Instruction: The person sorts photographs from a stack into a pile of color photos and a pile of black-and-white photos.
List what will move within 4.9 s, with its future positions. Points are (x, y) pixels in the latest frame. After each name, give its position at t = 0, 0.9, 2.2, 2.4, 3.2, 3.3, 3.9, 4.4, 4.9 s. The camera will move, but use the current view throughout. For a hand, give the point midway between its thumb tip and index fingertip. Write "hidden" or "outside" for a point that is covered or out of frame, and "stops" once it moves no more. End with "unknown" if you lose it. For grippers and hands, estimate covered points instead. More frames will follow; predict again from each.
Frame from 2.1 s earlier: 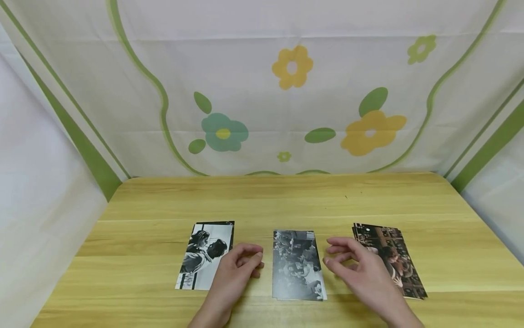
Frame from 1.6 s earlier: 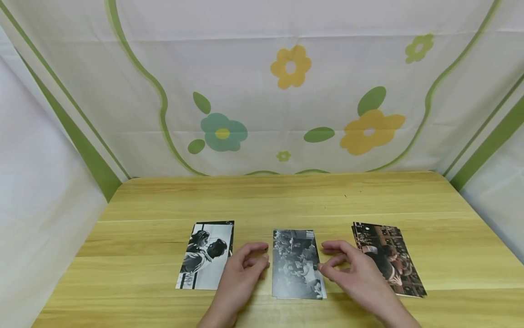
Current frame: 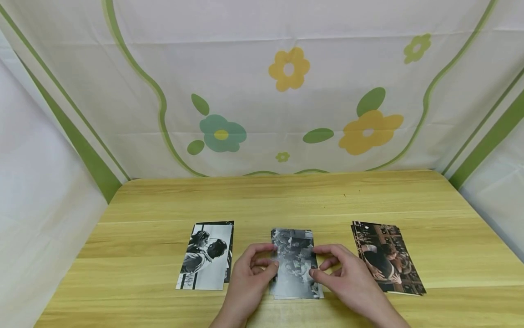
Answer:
black-and-white photo of a crowd: (295, 263) (295, 265) (295, 264) (295, 265) (292, 260) (292, 259) (292, 255) (295, 251) (293, 249)
left hand: (278, 258) (276, 255) (279, 261) (278, 258) (271, 254) (270, 254) (274, 253) (273, 251) (271, 248)
right hand: (311, 263) (310, 262) (309, 263) (309, 263) (313, 260) (313, 260) (316, 256) stops

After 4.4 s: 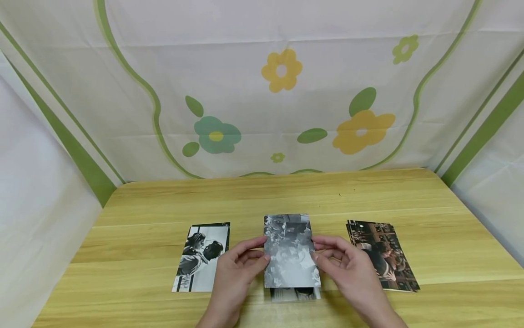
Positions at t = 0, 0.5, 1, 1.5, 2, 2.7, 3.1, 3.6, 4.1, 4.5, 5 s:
black-and-white photo of a crowd: (290, 251) (288, 249) (273, 250) (223, 257) (199, 257) stops
left hand: (268, 251) (267, 248) (252, 252) (201, 256) (178, 256) (179, 255) (199, 251) (260, 252) (261, 255) (264, 257) (267, 259)
right hand: (313, 251) (310, 253) (292, 256) (240, 262) (211, 264) (217, 265) (280, 252) (318, 246) (321, 245) (314, 252) (316, 254)

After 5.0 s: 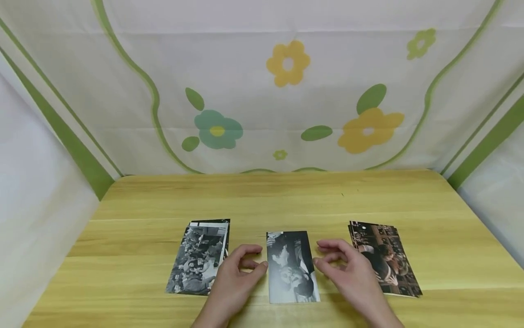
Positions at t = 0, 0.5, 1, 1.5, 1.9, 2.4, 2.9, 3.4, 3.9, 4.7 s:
black-and-white photo of a couple: (292, 266) (292, 266) (292, 266) (289, 265) (290, 264) (290, 265) (288, 261) (288, 257) (288, 255) (252, 254)
left hand: (266, 260) (267, 258) (270, 259) (271, 259) (271, 260) (269, 265) (267, 261) (264, 257) (261, 253) (228, 253)
right hand: (316, 255) (312, 257) (310, 259) (307, 262) (308, 262) (305, 263) (305, 263) (307, 258) (308, 255) (269, 257)

